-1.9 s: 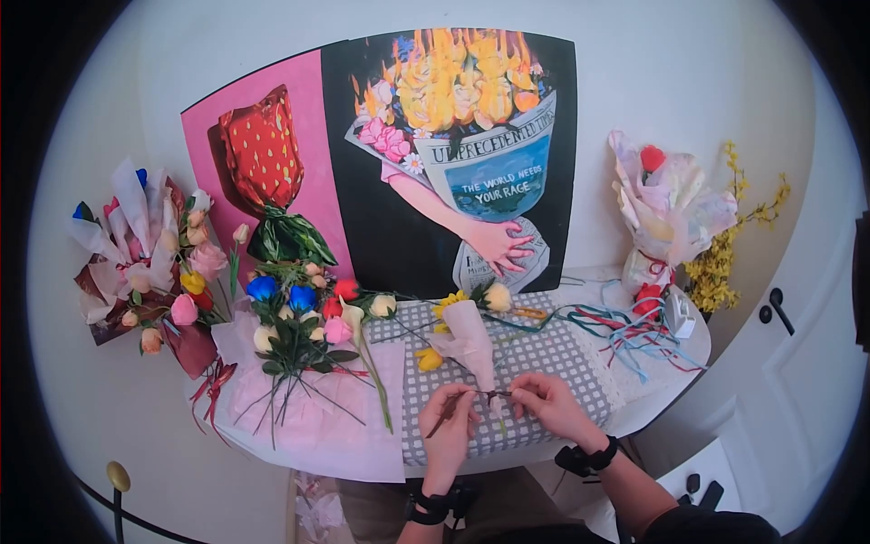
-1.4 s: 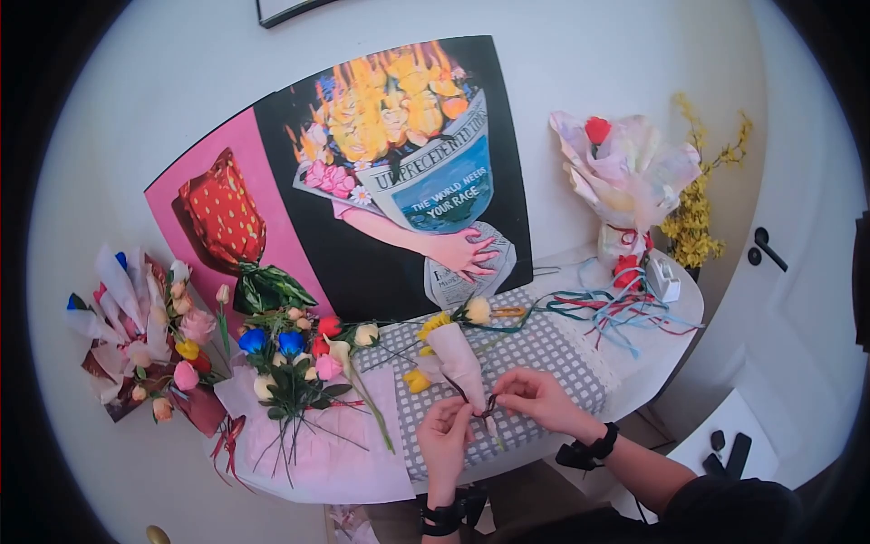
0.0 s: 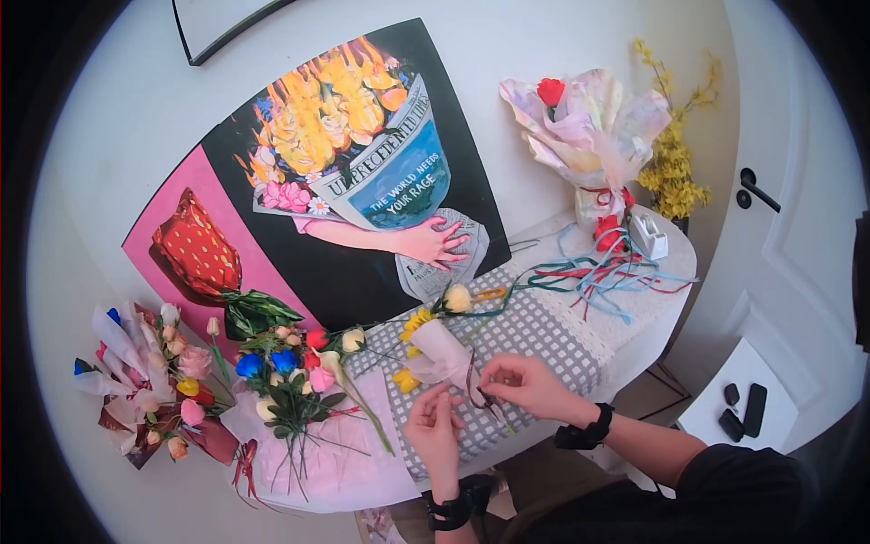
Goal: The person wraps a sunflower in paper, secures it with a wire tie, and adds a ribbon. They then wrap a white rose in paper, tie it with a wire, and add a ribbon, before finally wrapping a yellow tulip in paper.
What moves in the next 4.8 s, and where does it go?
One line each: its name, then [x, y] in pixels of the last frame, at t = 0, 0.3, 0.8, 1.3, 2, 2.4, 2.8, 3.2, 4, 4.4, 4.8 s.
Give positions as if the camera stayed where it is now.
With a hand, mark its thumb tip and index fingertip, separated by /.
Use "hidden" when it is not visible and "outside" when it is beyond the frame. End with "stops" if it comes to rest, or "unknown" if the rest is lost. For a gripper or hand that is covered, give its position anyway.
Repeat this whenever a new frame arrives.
left hand: [446, 395]/[444, 384] [454, 403]/[442, 389] [425, 394]/[423, 383] [435, 398]/[430, 389] [468, 393]/[472, 391] [481, 400]/[485, 394] [472, 396]/[476, 393] [478, 401]/[481, 393] [470, 399]/[479, 405] [466, 398]/[471, 396] [466, 398]/[472, 399]

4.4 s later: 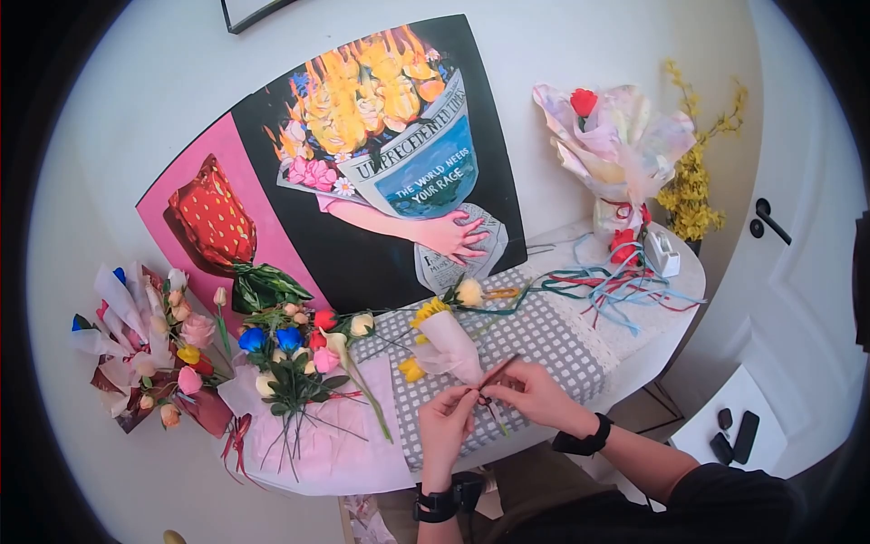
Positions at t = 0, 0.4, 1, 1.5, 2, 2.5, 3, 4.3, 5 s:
right hand: [491, 389]/[485, 386] [489, 387]/[488, 386] [487, 404]/[483, 395] [492, 400]/[488, 396] [491, 402]/[492, 392] [492, 398]/[487, 389] [492, 399]/[490, 394] [488, 404]/[485, 397] [484, 408]/[486, 399]

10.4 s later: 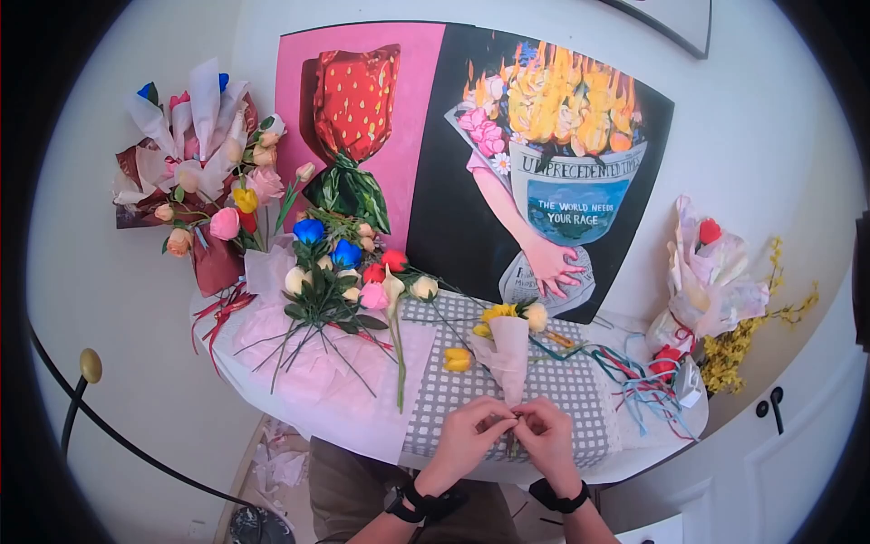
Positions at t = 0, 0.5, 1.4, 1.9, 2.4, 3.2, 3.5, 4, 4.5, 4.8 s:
sunflower wrapped in pale pink paper: [507, 354] [507, 359] [503, 355] [506, 358] [614, 291] [709, 254] [711, 267] [728, 266] stops
dark brown ribbon: [515, 418] [513, 422] [511, 414] [510, 419] [622, 385] hidden hidden hidden hidden hidden
white rose: [536, 317] [536, 317] [536, 317] [536, 317] [536, 317] [536, 317] [536, 317] [536, 317] [530, 303] [527, 295]
left hand: [510, 422]/[510, 417] [508, 422]/[508, 417] [493, 405]/[492, 402] [495, 414]/[494, 414] [496, 407]/[495, 404] [498, 407]/[498, 409] stops
right hand: [515, 421]/[516, 412] [518, 428]/[520, 419] [526, 414]/[524, 416] [521, 397]/[521, 389] [632, 355]/[640, 330] [710, 279]/[712, 279] [700, 295]/[701, 297] [743, 258]/[750, 258] [529, 360]/[522, 339] [511, 317]/[511, 310]

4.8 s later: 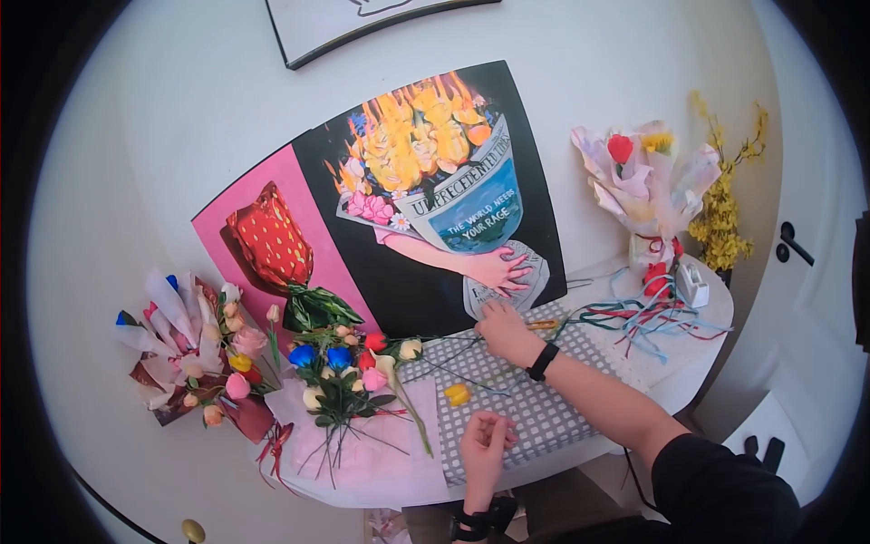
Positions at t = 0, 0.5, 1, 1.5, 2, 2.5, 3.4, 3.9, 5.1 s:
white rose: [491, 307] [485, 297] [471, 307] [427, 304] [448, 284] [451, 285] [441, 268] [440, 250] [401, 307]
pale pink wrapping paper sheet: [381, 446] [381, 446] [381, 446] [381, 446] [381, 446] [383, 438] [381, 399] [397, 421] [414, 430]
left hand: [501, 419]/[502, 420] [454, 409]/[450, 399] [431, 400]/[434, 395] [451, 396]/[458, 401] [449, 439]/[422, 431] [435, 464]/[428, 452] [303, 425]/[320, 409] [350, 447]/[357, 434] [356, 453]/[361, 441]
right hand: [486, 333]/[484, 327] [487, 313]/[483, 310] [477, 318]/[469, 304] [442, 368]/[437, 376] [443, 353]/[445, 360] [447, 350]/[451, 357] [459, 321]/[462, 340] [473, 301]/[477, 328] [446, 344]/[435, 330]

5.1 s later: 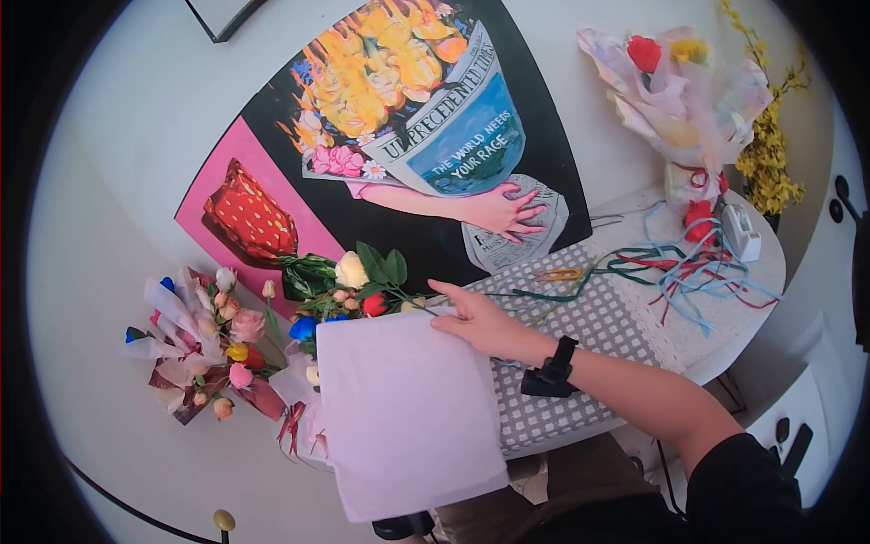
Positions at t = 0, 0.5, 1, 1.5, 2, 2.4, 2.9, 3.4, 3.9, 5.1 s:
white rose: [374, 280] [376, 328] [348, 318] [366, 358] [366, 332] [373, 283] [367, 302] [345, 319] [334, 339] [189, 385]
pale pink wrapping paper sheet: [411, 412] [430, 425] [428, 421] [424, 434] [418, 435] [402, 403] [401, 377] [417, 408] [435, 417] [308, 459]
left hand: [350, 442]/[357, 425] [365, 424]/[382, 416] [361, 421]/[379, 417] [353, 425]/[374, 415] [350, 437]/[361, 415] [356, 452]/[383, 418] [399, 388]/[399, 371] [410, 371]/[411, 361] [409, 361]/[408, 353] [278, 405]/[279, 400]
right hand: [434, 318]/[423, 299] [441, 342]/[441, 336] [427, 336]/[428, 333] [441, 346]/[436, 334] [445, 347]/[441, 346] [441, 321]/[434, 316] [439, 329]/[436, 322] [435, 343]/[436, 339] [429, 351]/[429, 349] [406, 506]/[359, 485]

